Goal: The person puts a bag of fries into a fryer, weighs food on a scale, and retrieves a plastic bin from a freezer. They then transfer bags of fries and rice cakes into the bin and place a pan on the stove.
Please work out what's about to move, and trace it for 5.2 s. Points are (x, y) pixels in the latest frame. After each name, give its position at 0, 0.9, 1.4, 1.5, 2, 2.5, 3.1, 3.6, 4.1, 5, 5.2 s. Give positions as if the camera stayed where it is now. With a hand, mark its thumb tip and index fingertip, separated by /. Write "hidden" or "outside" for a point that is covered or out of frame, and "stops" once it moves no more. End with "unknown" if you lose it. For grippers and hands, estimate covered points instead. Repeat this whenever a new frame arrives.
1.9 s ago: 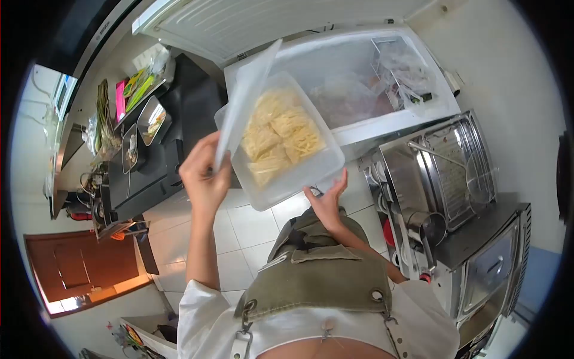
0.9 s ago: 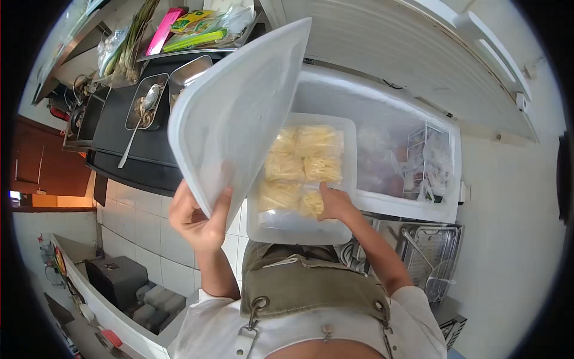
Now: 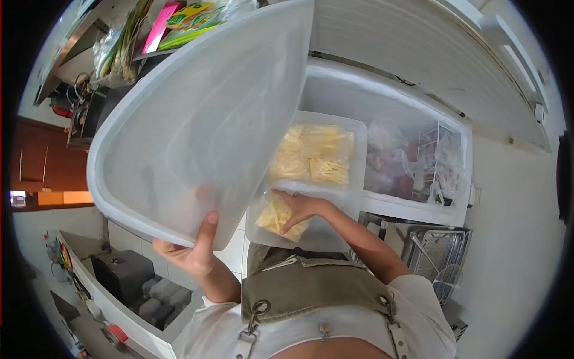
translucent plastic lid: (202, 130) (253, 172) (152, 239) (153, 276) (170, 337) (148, 296) (133, 261) hidden hidden hidden hidden
translucent plastic bin: (307, 181) (307, 181) (305, 182) (304, 178) (304, 200) (267, 260) (144, 242) (89, 199) (89, 139) (100, 128) (93, 129)
bag of fries: (296, 229) (295, 234) (114, 144) stops
bag of fries: (273, 214) (276, 215) (91, 140) stops
left hand: (211, 216)/(188, 195) (229, 250)/(202, 235) (181, 324)/(148, 311) (182, 346)/(150, 336) outside (145, 300)/(144, 304) (135, 272)/(135, 267) (93, 230)/(93, 224) (86, 162)/(90, 156) (87, 156)/(91, 157) (86, 145)/(88, 145)
right hand: (286, 232)/(278, 192) (283, 233)/(279, 210) (349, 211)/(360, 191) (347, 214)/(351, 194) (330, 253)/(327, 240) (280, 307)/(278, 305) (157, 268)/(162, 257) (89, 216)/(91, 209) (83, 164)/(88, 156) (100, 147)/(103, 137) (91, 145)/(97, 139)

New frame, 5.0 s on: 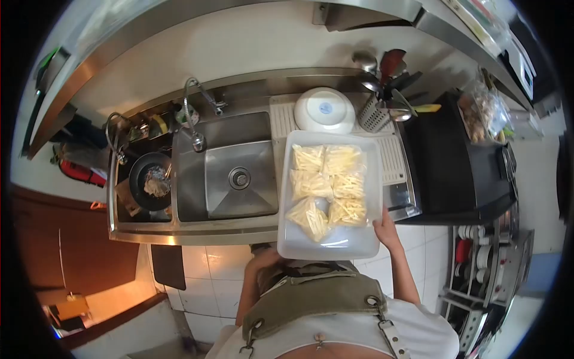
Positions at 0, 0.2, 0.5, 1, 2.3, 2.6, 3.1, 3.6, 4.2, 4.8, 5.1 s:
bag of fries: (347, 212) (347, 212) (347, 212) (356, 202) outside outside stops
left hand: (287, 254)/(289, 251) (247, 235)/(252, 234) (219, 207)/(222, 205) (186, 209)/(190, 204) (184, 196)/(186, 189) (194, 207)/(196, 200) (173, 194)/(174, 189) (185, 204)/(186, 197) (184, 206)/(185, 200) (184, 205)/(185, 198) (188, 205)/(190, 199)
right hand: (377, 221)/(379, 204) (360, 225)/(372, 212) (352, 209)/(365, 218) (350, 197)/(381, 195) outside outside unknown

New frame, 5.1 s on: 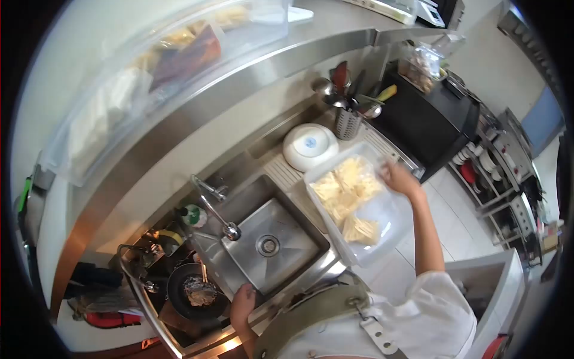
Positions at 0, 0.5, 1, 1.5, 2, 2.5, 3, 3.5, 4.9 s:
bag of fries: (360, 230) (363, 236) (390, 124) outside outside stops
bag of fries: (366, 187) (366, 187) (366, 187) (366, 187) (366, 187) (366, 187) (362, 184) (397, 145) (238, 28)
left hand: (254, 291)/(250, 285) (293, 268)/(288, 262) (276, 272)/(272, 268) (270, 275)/(267, 270) (256, 271)/(251, 265) (304, 260)/(301, 252) (362, 249)/(340, 232) (354, 249)/(325, 236) (312, 277)/(284, 267)
right hand: (377, 181)/(384, 172) (362, 248)/(365, 225) (416, 143)/(378, 116) outside outside (368, 183)/(381, 182) (356, 179)/(371, 188) (400, 146)/(411, 134) outside

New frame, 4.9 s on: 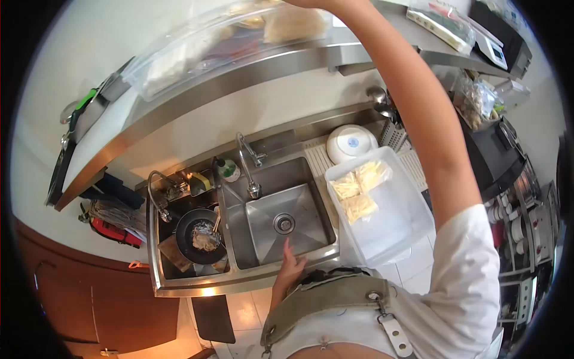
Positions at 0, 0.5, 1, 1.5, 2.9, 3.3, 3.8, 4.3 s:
bag of fries: (359, 207) (359, 207) (383, 188) outside outside stops
bag of fries: (372, 174) (372, 174) (372, 174) (372, 174) (372, 174) (374, 168) (432, 89) outside
left hand: (306, 258)/(286, 240) (298, 247)/(278, 231) (301, 252)/(283, 236) (283, 252)/(263, 236) (296, 246)/(281, 227) (294, 230)/(281, 210) (292, 240)/(280, 223) (283, 242)/(269, 224)
right hand: outside (367, 203)/(377, 205) (386, 192)/(408, 174) outside (390, 180)/(386, 178) (380, 169)/(383, 172) (461, 114)/(461, 106) outside

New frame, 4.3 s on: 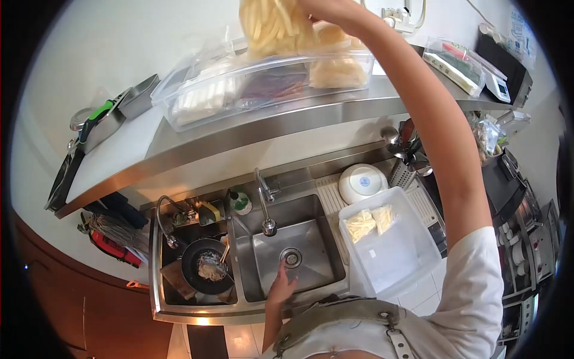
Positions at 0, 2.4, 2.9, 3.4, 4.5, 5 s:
translucent plastic bin: (388, 242) (388, 242) (388, 242) (388, 242) (389, 246) (405, 243)
bag of fries: (274, 25) (254, 44) stops
left hand: (297, 278)/(283, 261) (305, 294)/(301, 277) (350, 275)/(335, 260) (369, 282)/(351, 260) (357, 270)/(350, 265) (390, 277)/(375, 259)
right hand: outside/(284, 11) (322, 35)/(347, 12) (398, 221)/(402, 224) (404, 207)/(404, 208) (439, 264)/(437, 268) (418, 285)/(415, 282)

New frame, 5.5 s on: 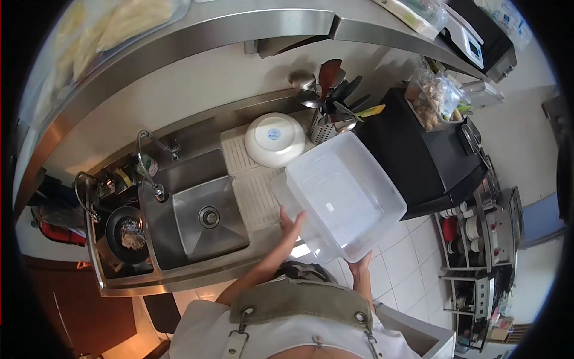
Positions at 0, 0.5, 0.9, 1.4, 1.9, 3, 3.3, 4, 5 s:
translucent plastic bin: (344, 196) (353, 190) (362, 180) stops
bag of white rice cakes: (48, 92) (48, 92) (48, 92) (48, 92) (48, 92) (48, 92) (34, 161) (259, 258) (435, 281)
left hand: (305, 214)/(284, 209) (329, 209)/(304, 200) (331, 191)/(309, 182) (233, 199)/(232, 191) unknown
right hand: (370, 241)/(358, 234) (382, 240)/(371, 234) (381, 237)/(370, 235) (401, 231)/(402, 228) (382, 195)/(389, 184) unknown

